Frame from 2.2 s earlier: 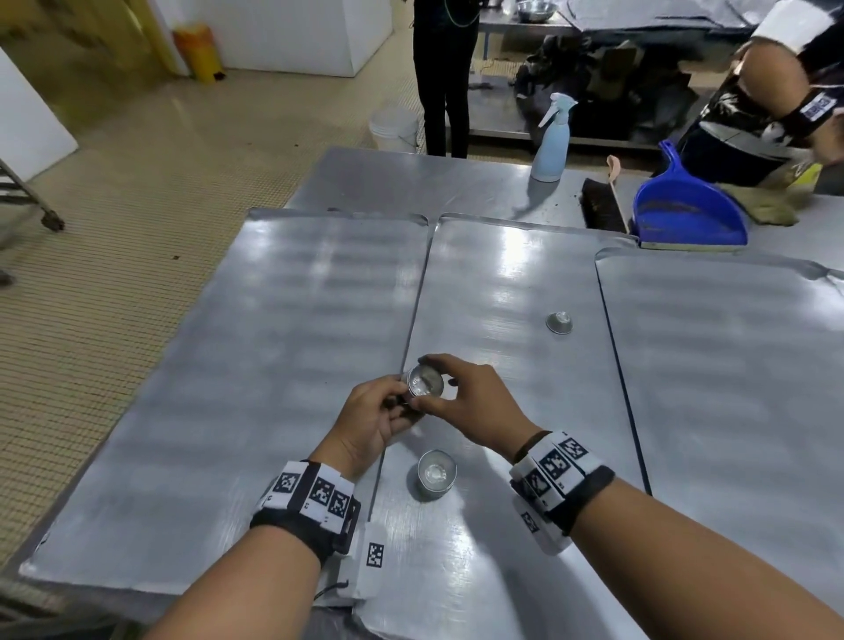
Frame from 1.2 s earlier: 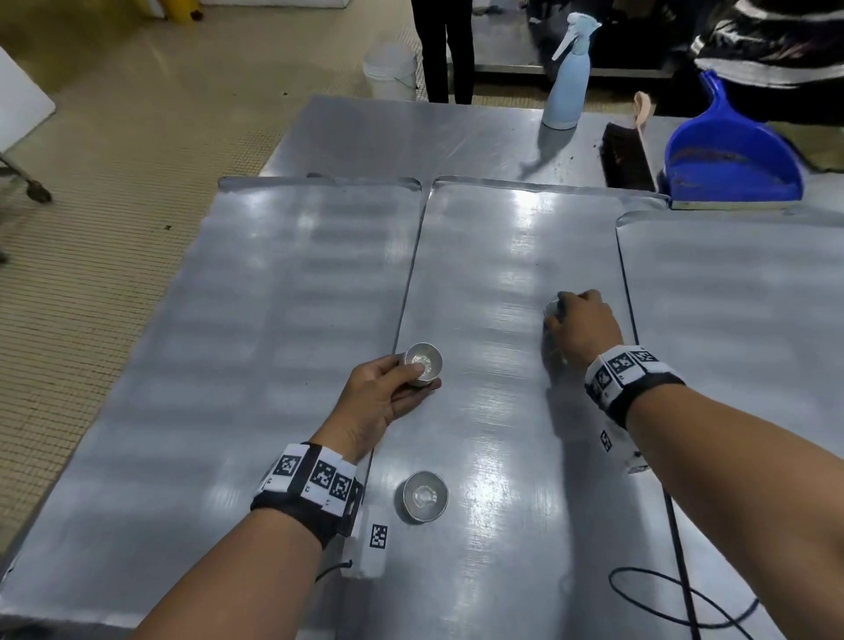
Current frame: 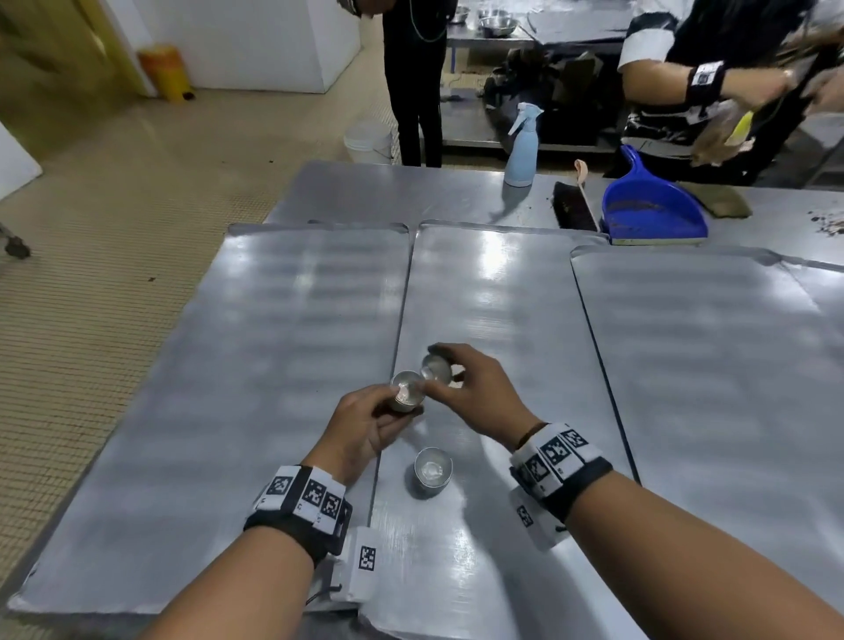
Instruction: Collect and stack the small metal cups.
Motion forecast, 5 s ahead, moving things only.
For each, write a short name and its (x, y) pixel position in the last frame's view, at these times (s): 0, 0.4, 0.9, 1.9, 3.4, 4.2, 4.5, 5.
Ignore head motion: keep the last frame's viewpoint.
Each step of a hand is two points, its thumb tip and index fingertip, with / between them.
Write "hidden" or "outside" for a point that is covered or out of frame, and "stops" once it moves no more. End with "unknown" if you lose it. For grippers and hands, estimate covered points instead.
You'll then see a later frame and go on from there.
stack of small metal cups: (407, 391) (389, 395) (382, 402) (482, 467) outside outside outside outside
small metal cup: (437, 368) (386, 390) hidden hidden hidden hidden hidden hidden
stack of small metal cups: (431, 468) (431, 468) (432, 467) (574, 513) outside outside outside outside
left hand: (398, 388)/(412, 391) (369, 389)/(387, 394) (378, 403)/(385, 405) (511, 509)/(495, 476) outside outside outside outside
right hand: (419, 383)/(429, 349) (372, 411)/(379, 367) (412, 491)/(424, 417) (563, 543)/(567, 504) outside outside outside outside

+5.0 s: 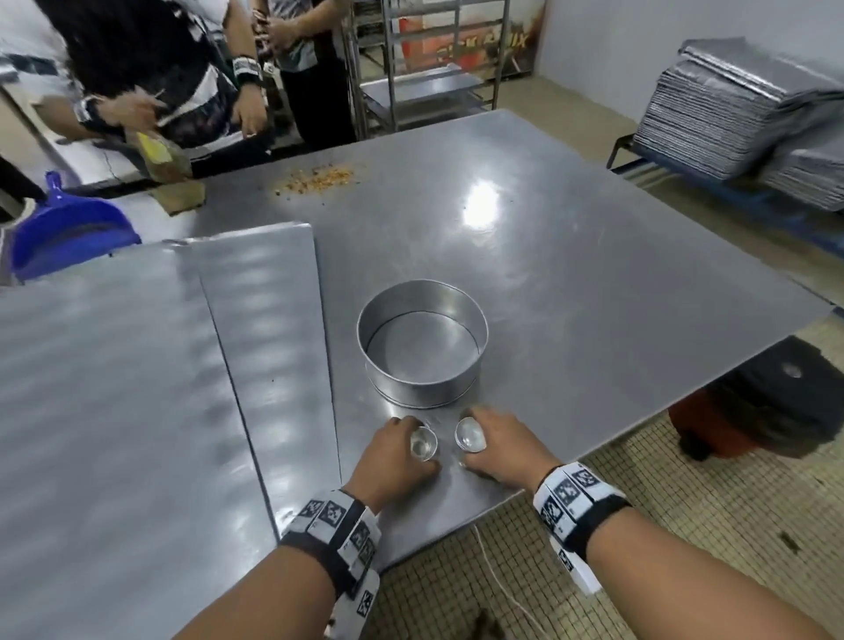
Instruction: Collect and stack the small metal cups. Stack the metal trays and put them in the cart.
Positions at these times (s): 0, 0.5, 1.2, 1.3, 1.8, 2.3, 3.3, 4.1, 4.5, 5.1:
stack of small metal cups: (422, 443) (453, 439) (451, 432) stops
stack of small metal cups: (471, 434) (480, 423) stops
round metal cake pan: (422, 343) (422, 343) (422, 343) (422, 343) (427, 346) (438, 351) stops
flat metal tray: (112, 422) (112, 422) (112, 422) (112, 422) (112, 422) (112, 422) (104, 461) (211, 391) (224, 389) (223, 385)
left hand: (440, 464)/(429, 442) (479, 454)/(462, 434) (450, 445)/(423, 404) (415, 403)/(386, 383) (410, 376)/(382, 351) (406, 384)/(362, 363) outside (46, 421)/(38, 420) (75, 429)/(55, 441) (60, 432)/(36, 422)
right hand: (459, 458)/(462, 422) (483, 446)/(481, 417) (507, 416)/(492, 382) (506, 372)/(502, 349) (476, 351)/(478, 324) (484, 332)/(498, 303) (206, 431)/(229, 418) (298, 391)/(307, 375) (302, 395)/(332, 377) (309, 393)/(342, 371)

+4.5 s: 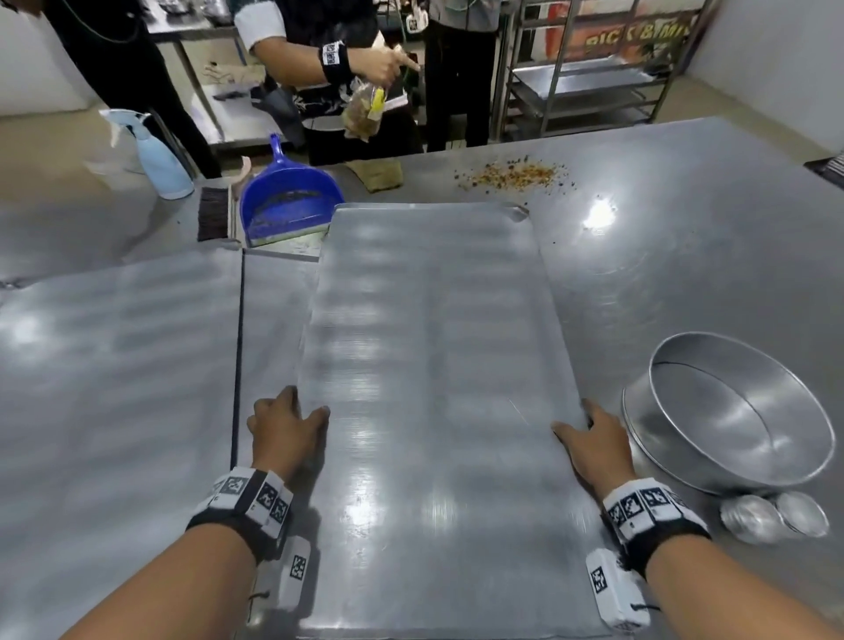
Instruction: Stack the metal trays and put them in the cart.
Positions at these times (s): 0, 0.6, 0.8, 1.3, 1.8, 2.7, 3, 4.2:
flat metal tray: (439, 389) (435, 386) (429, 380) (429, 382) (431, 429) (452, 505) (457, 522) (516, 553)
flat metal tray: (510, 381) (510, 381) (510, 381) (510, 381) outside (445, 464) (448, 472) (494, 497)
left hand: (325, 407)/(305, 414) (317, 408)/(288, 391) (317, 409)/(286, 390) (326, 423)/(293, 429) outside/(386, 574) outside outside outside
right hand: (550, 424)/(569, 407) (548, 420)/(575, 402) (547, 420)/(570, 404) (546, 422)/(566, 409) outside/(465, 565) outside outside/(614, 600) outside

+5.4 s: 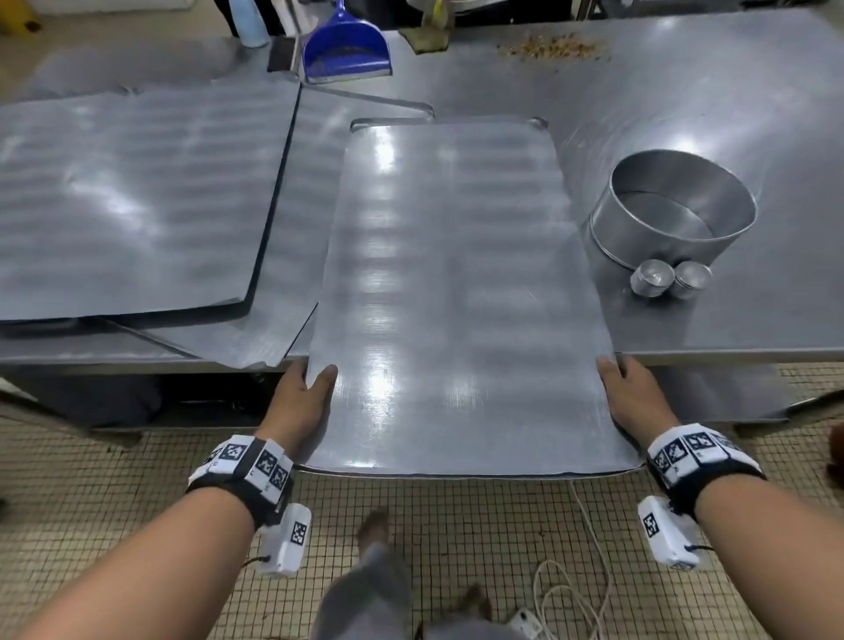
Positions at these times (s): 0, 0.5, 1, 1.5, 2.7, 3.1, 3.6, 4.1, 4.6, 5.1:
flat metal tray: (459, 284) (456, 314) (457, 332) (292, 234) outside outside outside outside outside outside
flat metal tray: (459, 289) (456, 319) (457, 338) (294, 242) outside outside outside outside outside outside
left hand: (332, 367)/(330, 363) (332, 395)/(326, 379) (299, 389)/(299, 390) (116, 339)/(123, 337) unknown
right hand: (599, 355)/(595, 360) (607, 392)/(607, 388) (621, 375)/(621, 384) (519, 252)/(532, 262) outside outside outside outside outside outside

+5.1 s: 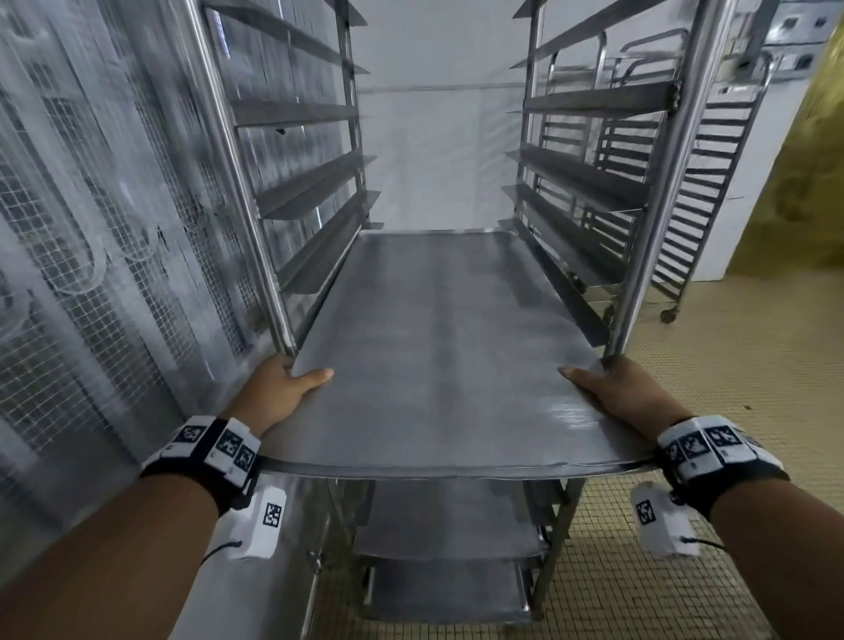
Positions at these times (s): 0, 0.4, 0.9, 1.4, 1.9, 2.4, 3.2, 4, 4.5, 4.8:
flat metal tray: (446, 337) (446, 332) (457, 339) (456, 327) (443, 291) (429, 264) (448, 271) hidden hidden hidden
flat metal tray: (446, 342) (445, 338) (457, 346) (456, 333) (444, 297) (429, 269) (446, 274) hidden hidden hidden
left hand: (335, 370)/(318, 374) (331, 373)/(302, 345) (432, 466)/(406, 403) (438, 454)/(416, 399) (428, 382)/(414, 361) (426, 341)/(417, 327) (595, 449)/(588, 438) unknown
right hand: (563, 370)/(588, 393) (562, 368)/(600, 345) (484, 465)/(495, 408) (485, 447)/(490, 401) (480, 383)/(489, 375) (470, 337)/(481, 325) (679, 501)/(691, 504) unknown

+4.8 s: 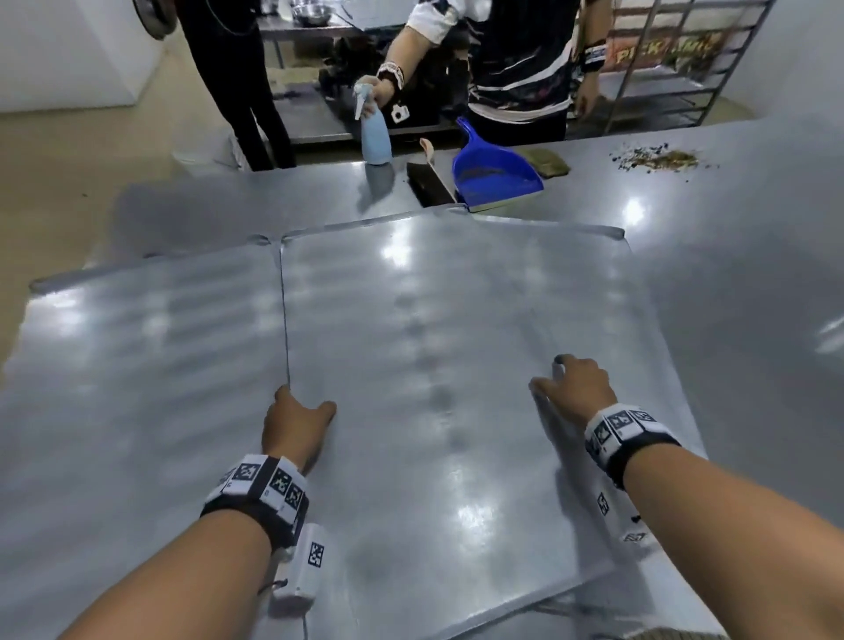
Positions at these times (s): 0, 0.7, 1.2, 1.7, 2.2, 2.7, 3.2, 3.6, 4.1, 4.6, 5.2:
flat metal tray: (422, 396) (597, 330) (585, 339) (627, 340) (656, 338) (673, 359) (750, 437) (769, 470) (809, 516) outside outside
flat metal tray: (613, 337) (613, 337) (613, 337) (613, 337) (613, 337) (613, 337) (613, 337) (645, 591) (659, 429) (716, 507) (700, 512)
left hand: (332, 400)/(300, 394) (455, 328)/(432, 324) (458, 330)/(429, 334) (482, 347)/(463, 334) (503, 343)/(477, 327) (503, 386)/(474, 378) (516, 473)/(481, 471) (611, 625)/(585, 548) outside/(597, 606) outside outside
right hand: (536, 381)/(554, 370) (654, 346)/(668, 343) (654, 365)/(659, 365) (691, 370)/(702, 367) (709, 373)/(724, 369) (729, 417)/(734, 417) (782, 529)/(786, 515) (734, 639)/(726, 567) outside/(764, 635) outside outside

